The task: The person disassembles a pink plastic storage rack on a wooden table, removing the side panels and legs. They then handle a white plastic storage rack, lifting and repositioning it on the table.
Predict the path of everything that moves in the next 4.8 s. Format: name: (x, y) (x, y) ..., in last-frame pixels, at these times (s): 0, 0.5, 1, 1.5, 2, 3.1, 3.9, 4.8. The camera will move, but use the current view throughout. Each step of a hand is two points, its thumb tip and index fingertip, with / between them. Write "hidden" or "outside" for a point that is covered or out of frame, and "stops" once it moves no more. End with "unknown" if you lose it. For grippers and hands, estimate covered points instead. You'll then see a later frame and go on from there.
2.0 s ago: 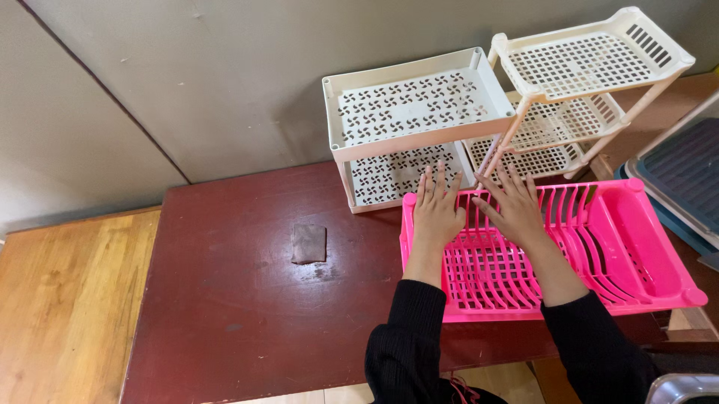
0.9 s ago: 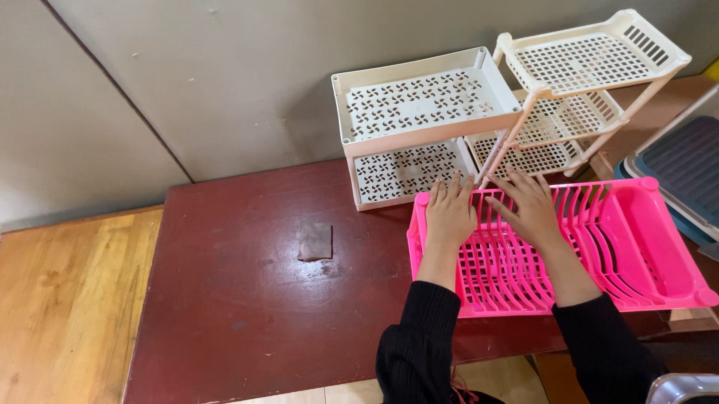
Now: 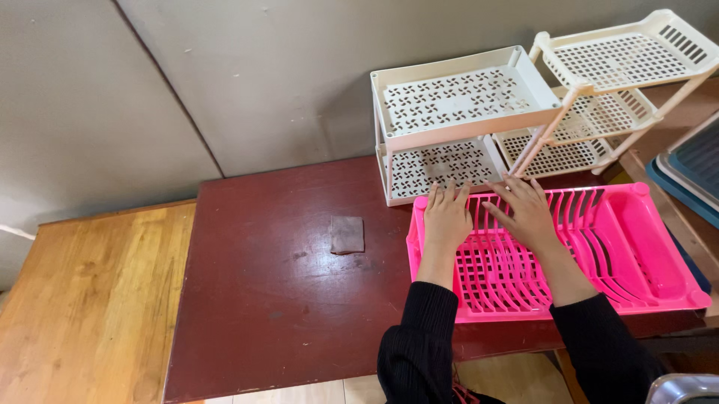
pink plastic dish rack: (553, 254) (553, 254) (553, 254) (553, 254) (553, 254) (499, 265) (492, 255) (496, 266)
round pink corner cap: (640, 189) (640, 189) (640, 189) (640, 189) (640, 189) hidden hidden (583, 182)
left hand: (465, 208)/(467, 181) (433, 209)/(434, 180) (424, 207)/(426, 181) (431, 205)/(428, 184) (414, 201)/(387, 193) (381, 219)/(364, 219) (377, 202)/(362, 205) (382, 203)/(370, 205)
right hand: (487, 207)/(489, 181) (451, 206)/(450, 179) (443, 206)/(444, 180) (456, 196)/(459, 175) (483, 189)/(500, 181) (549, 207)/(611, 187) (562, 193)/(573, 187) (579, 193)/(595, 189)

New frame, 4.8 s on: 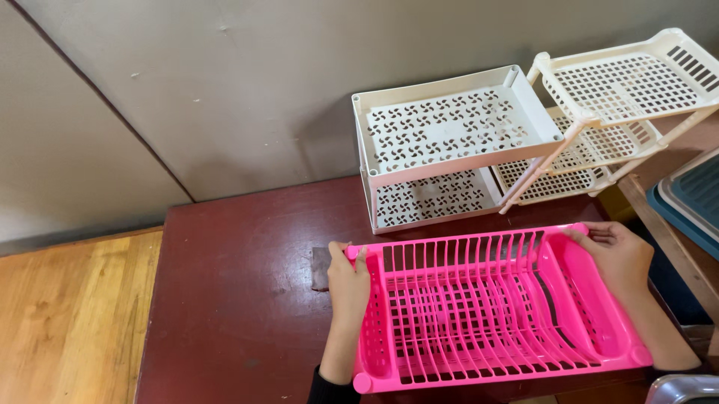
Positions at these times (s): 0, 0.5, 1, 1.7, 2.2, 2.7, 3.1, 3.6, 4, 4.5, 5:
round pink corner cap: (579, 229) (577, 233) (580, 235) (585, 236) (582, 236) (582, 237) (581, 237) (581, 237) (589, 237) (559, 260) (577, 256)
left hand: (361, 249)/(348, 249) (361, 250)/(350, 249) (459, 260)/(449, 232) (471, 259)/(463, 237) (470, 259)/(462, 238) (469, 259)/(460, 239) (470, 259)/(461, 240) (470, 260)/(461, 239) (471, 260)/(461, 240) (470, 258)/(463, 239) (464, 259)/(461, 240)
right hand: (573, 233)/(589, 228) (573, 242)/(578, 226) (575, 241)/(583, 227) (581, 244)/(585, 231) (579, 244)/(580, 226) (577, 245)/(586, 229) (579, 247)/(585, 228) (579, 246)/(582, 226) (578, 239)/(599, 233) (553, 271)/(550, 253) (564, 267)/(564, 251)

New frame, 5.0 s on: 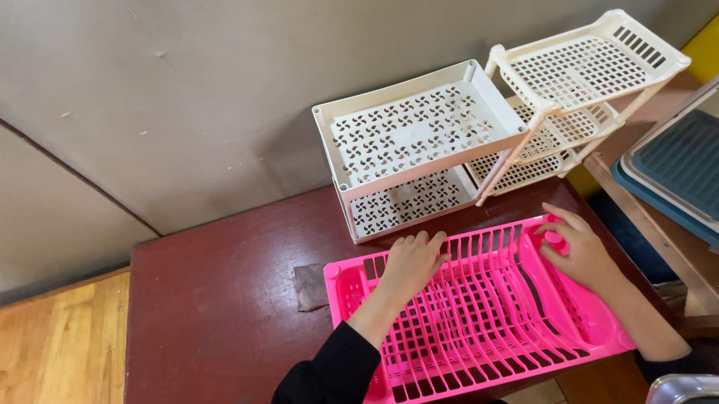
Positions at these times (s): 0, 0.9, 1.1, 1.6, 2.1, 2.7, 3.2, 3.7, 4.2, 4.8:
pink plastic dish rack: (472, 310) (467, 310) (468, 311) (467, 306) (466, 307) (460, 305) (448, 297) stops
left hand: (447, 255)/(441, 237) (421, 233)/(410, 245) (418, 233)/(407, 244) (425, 239)/(401, 251) (434, 244)/(418, 235) (471, 282)/(481, 240) (530, 318)/(507, 270) (523, 310)/(503, 263) (523, 310)/(503, 264) (523, 304)/(504, 256)
right hand: (542, 249)/(540, 233) (537, 257)/(533, 237) (545, 250)/(535, 236) (542, 240)/(532, 229) (582, 280)/(619, 275) (601, 330)/(597, 312) (584, 300)/(604, 322) (601, 328)/(611, 303) (602, 328)/(596, 302) (601, 329)/(593, 303)

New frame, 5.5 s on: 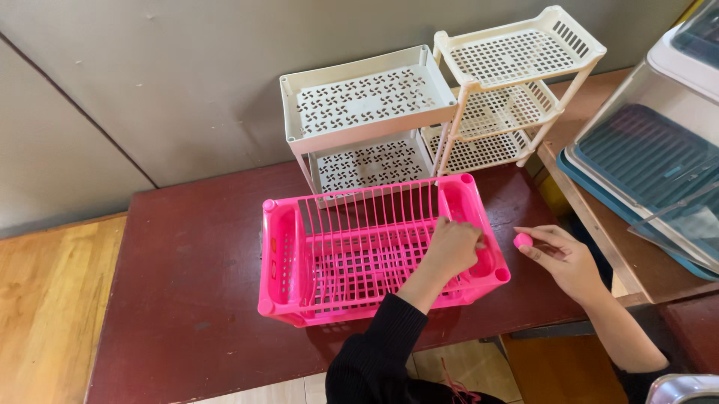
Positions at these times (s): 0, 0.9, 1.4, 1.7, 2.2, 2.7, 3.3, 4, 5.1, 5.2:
pink plastic dish rack: (380, 249) (379, 249) (378, 255) (380, 256) (388, 251) (420, 237) (445, 239) stops
left hand: (473, 248)/(474, 248) (523, 238)/(521, 225) (493, 253)/(493, 232) (479, 262)/(477, 238) (495, 289)/(480, 264) (393, 250)/(397, 229) (355, 199)/(343, 193) (363, 198)/(348, 200) (358, 236)/(351, 211) (364, 255)/(356, 230)
right hand: (524, 248)/(518, 230) (531, 239)/(517, 232) (589, 254)/(603, 225) (571, 252)/(586, 223) (490, 234)/(505, 213) (523, 229)/(532, 209) (490, 215)/(501, 185) (436, 230)/(438, 206) stops

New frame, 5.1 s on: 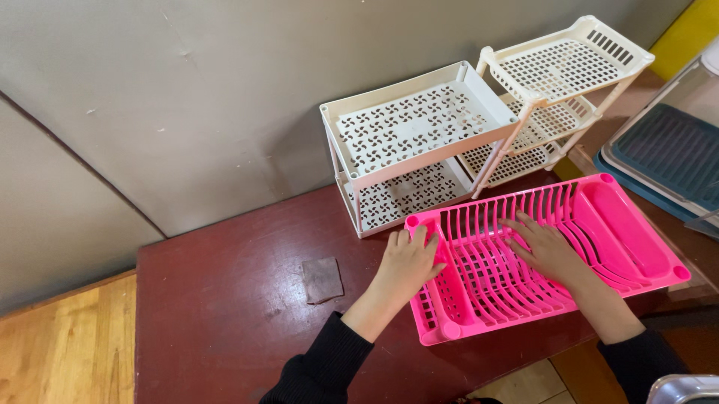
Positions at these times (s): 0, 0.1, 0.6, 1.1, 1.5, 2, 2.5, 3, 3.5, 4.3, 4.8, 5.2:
pink plastic dish rack: (539, 256) (541, 257) (540, 256) (541, 257) (545, 260) (536, 254) (542, 252) (540, 257) (541, 257) (504, 254) (503, 248) (494, 257)
left hand: (446, 268)/(432, 240) (462, 288)/(444, 262) (461, 338)/(444, 326) (451, 283)/(436, 273) (433, 252)/(408, 221) (426, 317)/(435, 308) (420, 296)/(437, 315) (409, 270)/(406, 254) (546, 325)/(551, 296) (588, 291)/(581, 275) (585, 287)/(584, 283) (578, 300)/(587, 295)
right hand: (508, 245)/(503, 222) (508, 245)/(503, 222) (508, 246)/(503, 224) (507, 246)/(503, 224) (516, 242)/(511, 224) (533, 312)/(501, 287) (543, 305)/(511, 283) (533, 309)/(510, 283) (624, 296)/(702, 282) (596, 282)/(597, 279) (586, 279)/(586, 281) (596, 326)/(570, 292)

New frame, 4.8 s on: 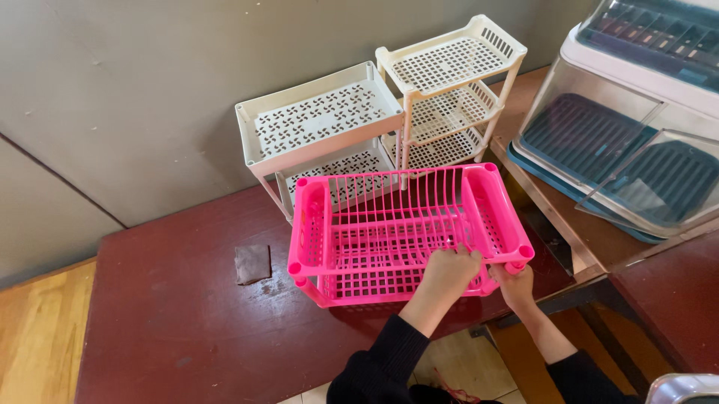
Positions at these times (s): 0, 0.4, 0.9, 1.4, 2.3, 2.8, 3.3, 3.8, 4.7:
pink plastic dish rack: (409, 233) (395, 241) (395, 246) (389, 251) (389, 252) (386, 252) (386, 254) (388, 249) (386, 245)
left hand: (466, 264)/(465, 260) (448, 273)/(459, 269) (466, 225)/(458, 222) (469, 210)/(460, 196) (468, 198)/(462, 199) (468, 203)/(462, 201) (467, 210)/(459, 202) (510, 319)/(510, 271) (509, 302)/(510, 266)
right hand: (492, 261)/(492, 263) (497, 304)/(479, 274) (479, 221)/(477, 199) (478, 220)/(478, 202) (478, 221)/(482, 202) (477, 216)/(478, 201) (477, 213)/(480, 197) (511, 323)/(491, 292) (484, 291)/(479, 268)

